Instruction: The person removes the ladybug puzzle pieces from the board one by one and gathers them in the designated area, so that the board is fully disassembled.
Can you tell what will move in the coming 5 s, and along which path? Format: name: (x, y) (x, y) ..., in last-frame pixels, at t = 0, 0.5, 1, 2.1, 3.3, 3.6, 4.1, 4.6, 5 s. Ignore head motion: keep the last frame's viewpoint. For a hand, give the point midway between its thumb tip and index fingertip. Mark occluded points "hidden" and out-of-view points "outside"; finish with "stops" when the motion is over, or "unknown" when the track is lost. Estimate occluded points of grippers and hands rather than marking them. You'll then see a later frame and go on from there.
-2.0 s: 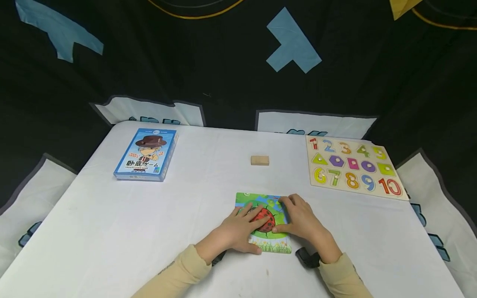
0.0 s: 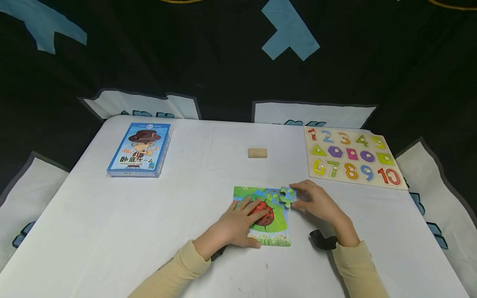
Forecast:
blue and green corner puzzle piece: (288, 196) (345, 204) stops
blue, green and red edge puzzle piece: (261, 195) (261, 195) (261, 195) (261, 195) (274, 203) (272, 199) (271, 201) (277, 203) (320, 201)
right hand: (285, 195) (339, 202) (342, 202) (265, 202) (277, 192) (280, 194) (273, 199) (283, 203) (323, 203)

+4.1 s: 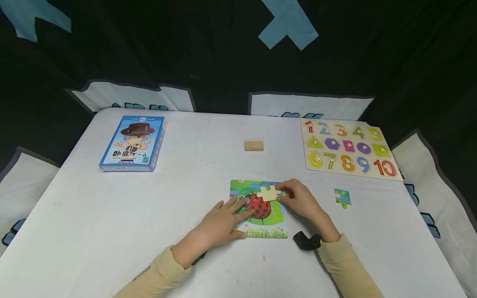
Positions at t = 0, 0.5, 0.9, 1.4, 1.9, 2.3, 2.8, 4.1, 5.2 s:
blue, green and red edge puzzle piece: (268, 194) (274, 196) (317, 194) stops
green corner puzzle piece with ladybug eye: (239, 188) (239, 188) (239, 188) (239, 188) (239, 188) (239, 188) (239, 188) (267, 190) (294, 191)
right hand: (270, 192) (280, 196) (320, 195) (320, 195) (281, 192) (247, 195) (243, 194) (264, 188) (279, 196)

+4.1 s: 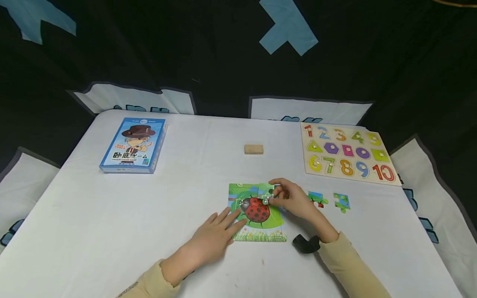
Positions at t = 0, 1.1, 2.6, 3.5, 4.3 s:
green corner puzzle piece with ladybug eye: (266, 193) (293, 195) stops
right hand: (263, 191) (279, 199) (270, 212) stops

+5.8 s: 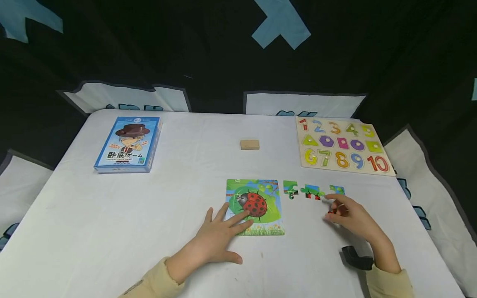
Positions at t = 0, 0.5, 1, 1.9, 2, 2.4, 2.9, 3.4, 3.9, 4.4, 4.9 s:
red black-spotted puzzle piece: (254, 206) (254, 206) (254, 205) (282, 207) (293, 209) (316, 214) stops
right hand: (316, 206) (257, 206) (254, 207) (281, 207) (292, 209) (314, 215) (284, 206) (242, 205) (241, 204) stops

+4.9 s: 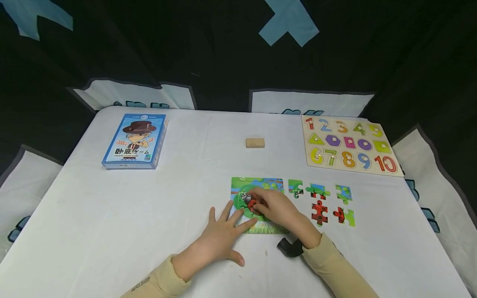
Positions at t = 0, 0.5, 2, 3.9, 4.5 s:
green edge puzzle piece with ladybug head: (242, 203) (242, 203) (268, 200) hidden (299, 207)
right hand: (244, 199) (245, 199) (269, 199) (273, 223) (273, 221)

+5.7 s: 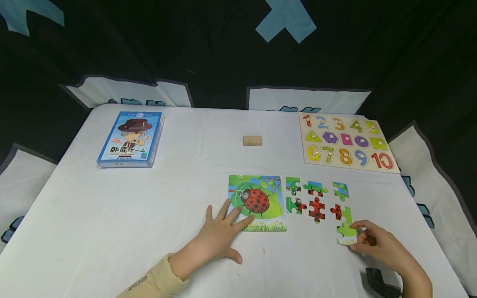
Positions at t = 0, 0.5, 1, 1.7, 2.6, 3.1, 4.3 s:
green edge puzzle piece with grass: (257, 222) (257, 222) (257, 222) (260, 220) (258, 216) (261, 217) (314, 236)
right hand: (342, 235) (305, 217) (266, 228) (264, 219) (258, 213) (256, 213) (308, 225)

